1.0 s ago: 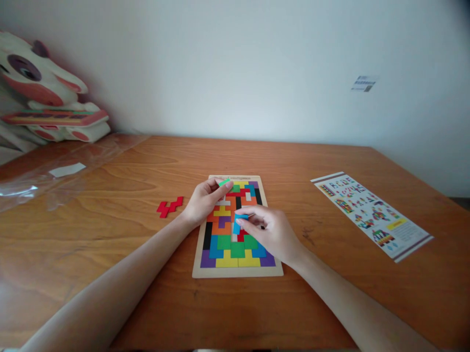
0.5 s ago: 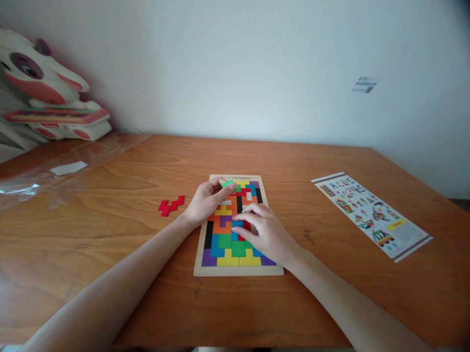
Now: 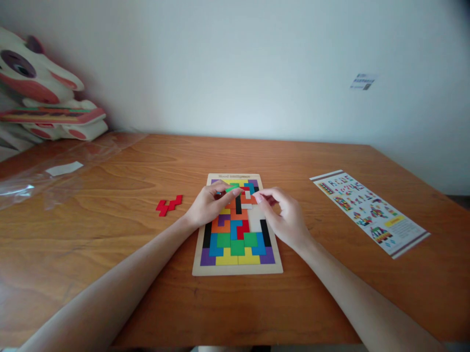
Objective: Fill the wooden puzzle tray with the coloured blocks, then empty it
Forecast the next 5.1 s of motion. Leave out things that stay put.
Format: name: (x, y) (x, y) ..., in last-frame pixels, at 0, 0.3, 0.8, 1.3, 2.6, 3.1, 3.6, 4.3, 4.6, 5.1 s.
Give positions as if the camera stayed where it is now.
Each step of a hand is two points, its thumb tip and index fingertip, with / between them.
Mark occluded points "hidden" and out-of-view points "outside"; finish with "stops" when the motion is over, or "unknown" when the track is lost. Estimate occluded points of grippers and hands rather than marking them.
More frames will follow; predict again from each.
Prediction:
green square block: (232, 190) (241, 203) (250, 202) (281, 187) (279, 194) stops
red zigzag block: (162, 207) (162, 207) (162, 207) (164, 202) (237, 197) (272, 192) (259, 199) (252, 211) (254, 210) (254, 208)
left hand: (240, 192)/(239, 197) (247, 208)/(246, 204) (245, 200)/(240, 201) (169, 209)/(162, 201) (235, 190)/(231, 185) (237, 205)/(241, 206) (239, 215)/(244, 218) (239, 218)/(248, 221) (246, 227)/(257, 221) (245, 226)/(257, 218)
right hand: (258, 197)/(254, 197) (255, 202)/(250, 200) (255, 201)/(252, 200) (285, 184)/(283, 186) (244, 208)/(240, 199) (265, 193)/(272, 195) (262, 202)/(251, 198) (256, 217)/(252, 218) (258, 215)/(255, 218) (257, 212)/(255, 213)

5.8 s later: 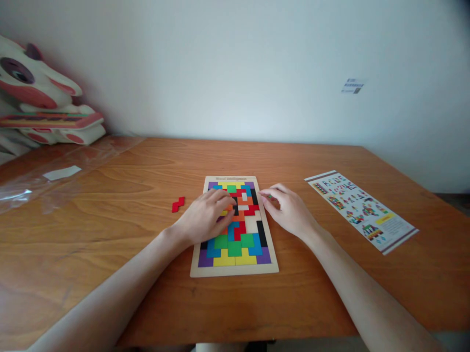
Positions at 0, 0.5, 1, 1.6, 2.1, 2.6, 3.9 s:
red zigzag block: (178, 204) (178, 203) (189, 206) (192, 208) (191, 207) (214, 188) (256, 222)
left hand: (230, 213)/(236, 207) (181, 213)/(174, 204) (184, 210)/(181, 207) (194, 213)/(190, 206) (195, 208)/(186, 205) (216, 188)/(210, 188) (245, 235)/(256, 231)
right hand: (264, 198)/(259, 195) (266, 196)/(261, 196) (267, 197)/(261, 196) (266, 199)/(261, 200) (299, 172)/(296, 172) (265, 195)/(262, 188) (256, 214)/(255, 214)

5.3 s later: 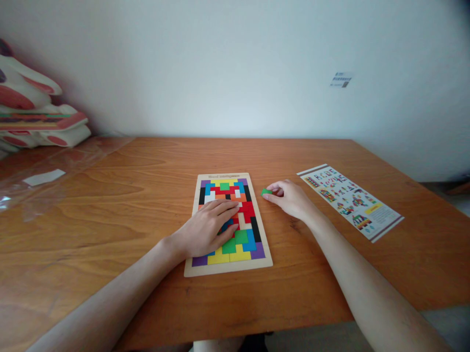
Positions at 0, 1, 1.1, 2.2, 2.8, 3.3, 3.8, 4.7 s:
green square block: (266, 193) (245, 203) (242, 204) (243, 218) (243, 216) (243, 216) (243, 218) (268, 195)
left hand: (236, 227)/(242, 210) (232, 220)/(244, 210) (232, 210)/(237, 203) (233, 221)/(239, 219) (249, 263)/(259, 248) (195, 186)/(201, 182) (191, 200)/(193, 195) (205, 247)/(210, 222)
right hand: (264, 195)/(267, 192) (243, 208)/(245, 201) (239, 211)/(245, 205) (243, 215)/(243, 215) (249, 196)/(248, 200) (233, 214)/(246, 181) (234, 223)/(236, 208) (264, 197)/(264, 196)

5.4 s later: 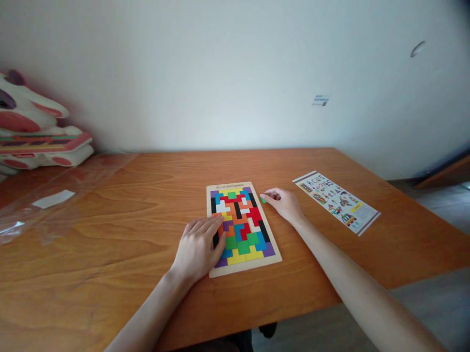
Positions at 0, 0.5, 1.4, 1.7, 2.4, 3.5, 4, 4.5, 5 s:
blue L-shaped block: (238, 231) (238, 231) (238, 231) (238, 231) (238, 231) (238, 231) (235, 231) (270, 200) (267, 201)
red zigzag block: (245, 231) (245, 231) (245, 231) (243, 230) (273, 208) (277, 207) stops
left hand: (222, 233)/(224, 221) (231, 204)/(230, 196) (236, 225)/(232, 203) (236, 226)/(231, 203) (234, 224)/(231, 203) (232, 225)/(232, 203) (230, 223)/(231, 205) (244, 225)/(242, 211) (242, 222)/(243, 220)
right hand: (261, 195)/(265, 196) (265, 190)/(261, 194) (258, 208)/(251, 214) (248, 220)/(245, 220) (274, 202)/(273, 202) (253, 212)/(247, 215) (240, 226)/(234, 228) (267, 200)/(266, 201) (262, 201)/(260, 202)

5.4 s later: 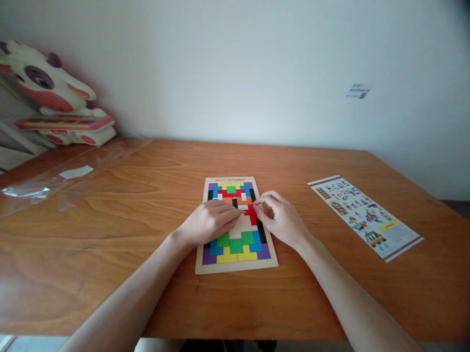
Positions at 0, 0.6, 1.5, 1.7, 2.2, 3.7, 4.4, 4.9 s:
blue L-shaped block: (274, 203) (275, 204) (275, 204) hidden hidden hidden (249, 204) (258, 198)
orange L-shaped block: (231, 211) (228, 206) (229, 205) (232, 195) (229, 197) (227, 189) (220, 192) hidden
black bar block: (235, 203) (236, 212) (235, 223) (244, 207) (235, 198) (220, 190) (222, 190) (230, 191)
small white block: (243, 207) (243, 207) (243, 207) (243, 207) (243, 207) (241, 203) (242, 201) (245, 198)
left hand: (237, 218)/(244, 215) (226, 199)/(229, 186) (227, 200)/(230, 188) (231, 195)/(229, 185) (238, 200)/(238, 194) (225, 189)/(223, 185) (227, 191)/(222, 187) (234, 196)/(236, 195)
right hand: (258, 208)/(254, 207) (240, 225)/(233, 216) (232, 236)/(234, 210) (240, 219)/(245, 196) (247, 215)/(250, 192) (254, 209)/(240, 204) (242, 204)/(242, 198) (251, 193)/(248, 197)

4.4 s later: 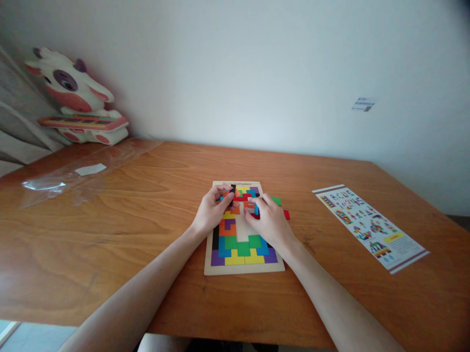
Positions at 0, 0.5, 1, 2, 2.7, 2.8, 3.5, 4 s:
blue L-shaped block: (256, 208) (265, 203) (257, 199) (242, 207) stops
small white block: (248, 205) (253, 202) (239, 195) (234, 190) (235, 191) stops
left hand: (236, 194)/(230, 190) (243, 200)/(243, 199) (241, 198)/(239, 200) (237, 193)/(234, 197) stops
right hand: (248, 208)/(248, 202) (259, 197)/(256, 201) (256, 200)/(252, 190) (249, 214)/(239, 211) (250, 216)/(247, 206) (254, 215)/(252, 209) (252, 225)/(248, 216) (261, 222)/(263, 214)

